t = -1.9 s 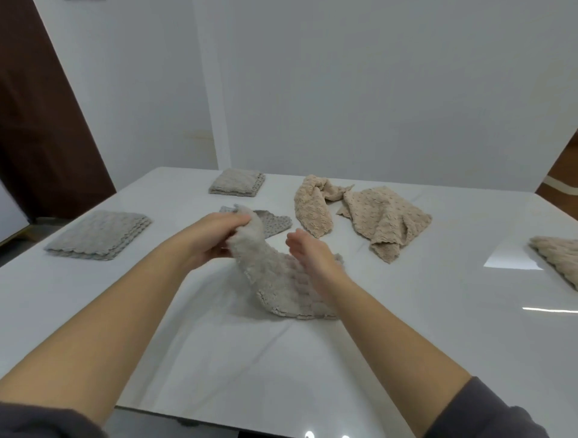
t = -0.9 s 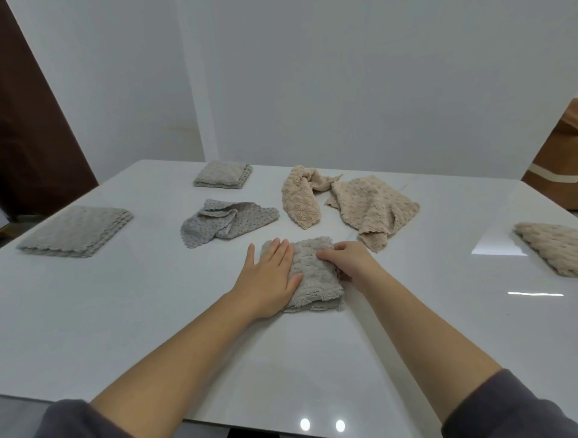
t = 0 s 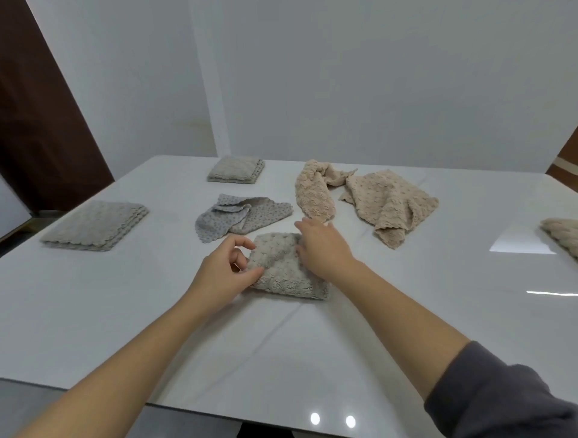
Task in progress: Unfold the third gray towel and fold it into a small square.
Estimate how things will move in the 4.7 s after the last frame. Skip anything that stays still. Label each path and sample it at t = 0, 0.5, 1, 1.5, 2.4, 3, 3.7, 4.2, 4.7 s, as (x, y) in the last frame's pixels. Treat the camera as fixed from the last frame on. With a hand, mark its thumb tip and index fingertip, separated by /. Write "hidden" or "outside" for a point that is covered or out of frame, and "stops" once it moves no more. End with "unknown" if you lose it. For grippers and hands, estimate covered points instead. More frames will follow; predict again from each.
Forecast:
gray textured towel: (284, 266) (286, 268) (282, 267) (296, 269) (295, 263) (294, 263) (297, 267) (289, 269) (290, 271)
left hand: (263, 269)/(255, 249) (275, 269)/(270, 244) (253, 260)/(249, 241) (277, 253)/(277, 229) (277, 255)/(276, 229) (277, 255)/(276, 229) (277, 254)/(276, 229) (274, 244)/(267, 216) (282, 256)/(285, 232)
right hand: (300, 239)/(298, 229) (289, 253)/(297, 231) (288, 252)/(296, 231) (308, 243)/(307, 227) (304, 284)/(300, 286) (307, 282)/(296, 283) (317, 278)/(306, 281) (297, 245)/(304, 222) (297, 260)/(300, 234)

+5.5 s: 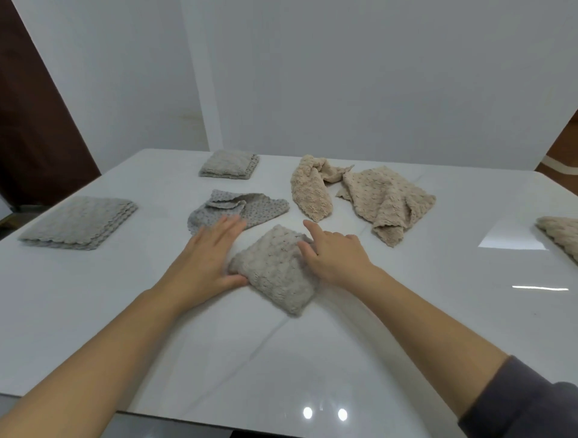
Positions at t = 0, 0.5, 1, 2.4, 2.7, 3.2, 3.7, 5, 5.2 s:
gray textured towel: (278, 268) (281, 272) (278, 272) (280, 271) (280, 276) (279, 271) (280, 271) (283, 221) (309, 193)
left hand: (253, 279)/(244, 218) (240, 238)/(234, 213) (270, 260)/(258, 233) (269, 261)/(262, 233) (271, 254)/(264, 223) (271, 263)/(271, 236) (271, 264)/(270, 237) (258, 208)/(268, 207) (277, 183)/(294, 183)
right hand: (303, 236)/(305, 217) (318, 241)/(317, 228) (284, 262)/(291, 233) (289, 261)/(288, 232) (282, 256)/(282, 226) (282, 264)/(281, 238) (283, 265)/(283, 237) (302, 218)/(297, 225) (326, 201)/(323, 200)

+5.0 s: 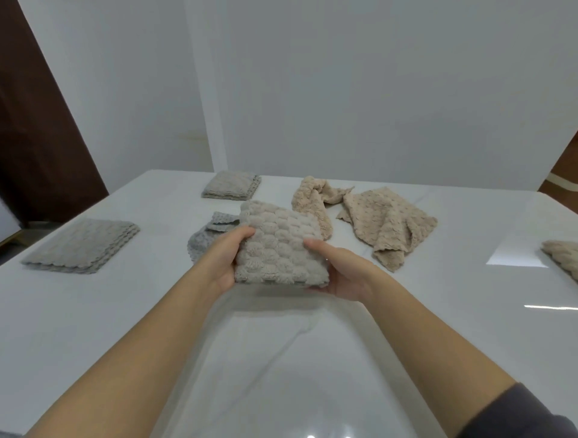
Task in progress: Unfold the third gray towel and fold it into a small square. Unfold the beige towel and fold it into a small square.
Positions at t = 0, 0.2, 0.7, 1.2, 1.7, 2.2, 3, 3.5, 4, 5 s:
gray textured towel: (281, 247) (308, 218) (402, 188) (389, 190) (380, 204) (394, 196) stops
beige textured towel: (388, 223) (388, 223) (384, 227) (344, 222) (329, 225) (314, 217) (318, 221) (281, 270) (291, 270) (296, 293)
crumpled beige towel: (312, 198) (312, 198) (312, 198) (317, 182) (299, 185) (288, 187) (286, 194) stops
left hand: (257, 233)/(266, 232) (276, 208)/(293, 208) (382, 226)/(365, 209) (309, 219)/(307, 220) (327, 217)/(317, 198) (301, 213)/(296, 198) (308, 206)/(314, 192) (269, 261)/(266, 233) (266, 277)/(257, 248) (251, 265)/(259, 275)
right hand: (300, 243)/(296, 250) (324, 225)/(322, 223) (409, 188)/(409, 187) (399, 190)/(397, 188) (373, 205)/(380, 185) (371, 202)/(370, 191) (340, 209)/(341, 176) (298, 280)/(295, 247) (329, 266)/(328, 247) (366, 246)/(375, 226)

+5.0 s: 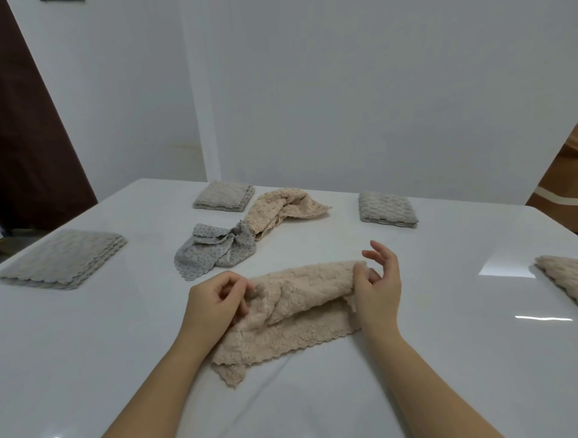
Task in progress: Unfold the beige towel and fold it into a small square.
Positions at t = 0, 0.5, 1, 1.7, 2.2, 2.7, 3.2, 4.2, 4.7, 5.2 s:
beige textured towel: (289, 312) (286, 312) (282, 308) (287, 307) (282, 307) (284, 313) (288, 314) (293, 334) (286, 332) (291, 330)
gray dotted cloth: (215, 247) (215, 247) (215, 247) (215, 247) (215, 247) (215, 247) (215, 247) (215, 247) (208, 245) (187, 243)
left hand: (242, 282)/(250, 293) (238, 285)/(219, 301) (224, 286)/(230, 253) (250, 292)/(238, 263) (221, 286)/(210, 296) (225, 271)/(214, 277) (284, 319)/(272, 279) (288, 292)/(280, 266) (250, 269)/(238, 250) (287, 272)/(280, 247)
right hand: (361, 263)/(370, 242) (345, 281)/(351, 249) (346, 280)/(336, 264) (342, 277)/(336, 251) (350, 275)/(351, 252) (377, 287)/(361, 252) (293, 320)/(305, 283) (296, 293)/(305, 268) (295, 287)/(304, 263) (297, 284)/(305, 261)

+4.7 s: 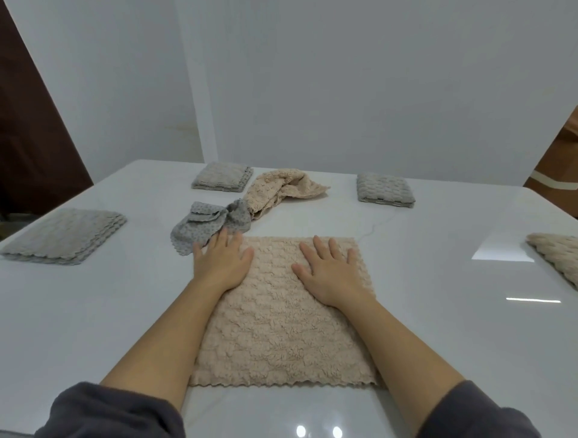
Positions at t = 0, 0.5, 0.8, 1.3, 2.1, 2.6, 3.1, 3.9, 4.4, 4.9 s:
gray dotted cloth: (209, 223) (187, 221) stops
left hand: (250, 245)/(237, 227) (286, 247)/(280, 224) (272, 253)/(274, 233) (272, 258)/(265, 231) (254, 276)/(247, 249) (253, 276)/(246, 248) (253, 277)/(248, 249) (269, 321)/(264, 276) (230, 347)/(221, 290) (255, 351)/(252, 354)
right hand: (295, 262)/(303, 240) (296, 259)/(304, 238) (299, 259)/(303, 239) (298, 260)/(304, 239) (273, 260)/(276, 239) (300, 253)/(312, 228) (316, 277)/(325, 251) (299, 312)/(306, 276) (355, 326)/(361, 282) (292, 367)/(286, 322)

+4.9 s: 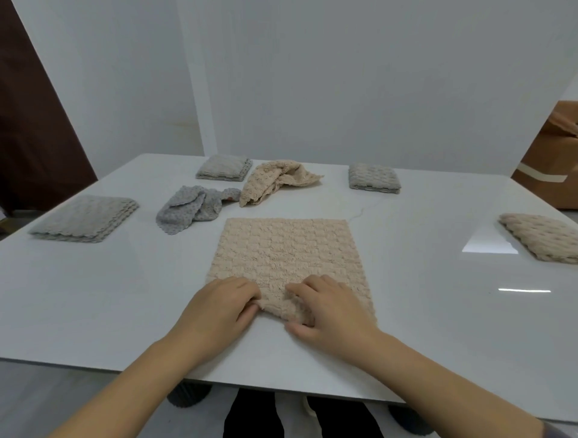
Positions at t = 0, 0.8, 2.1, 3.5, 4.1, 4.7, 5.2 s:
beige textured towel: (289, 269) (287, 268) (290, 253) (293, 246) (293, 239) (292, 250) (288, 249)
left hand: (257, 304)/(255, 308) (212, 262)/(215, 265) (239, 223)/(235, 226) (234, 218)/(236, 217) (228, 203)/(229, 208) (235, 216)/(228, 220) (325, 217)/(319, 194)
right hand: (288, 317)/(283, 284) (355, 253)/(362, 272) (343, 234)/(343, 233) (348, 224)/(355, 229) (356, 206)/(355, 216) (347, 221)/(352, 230) (345, 225)/(352, 218)

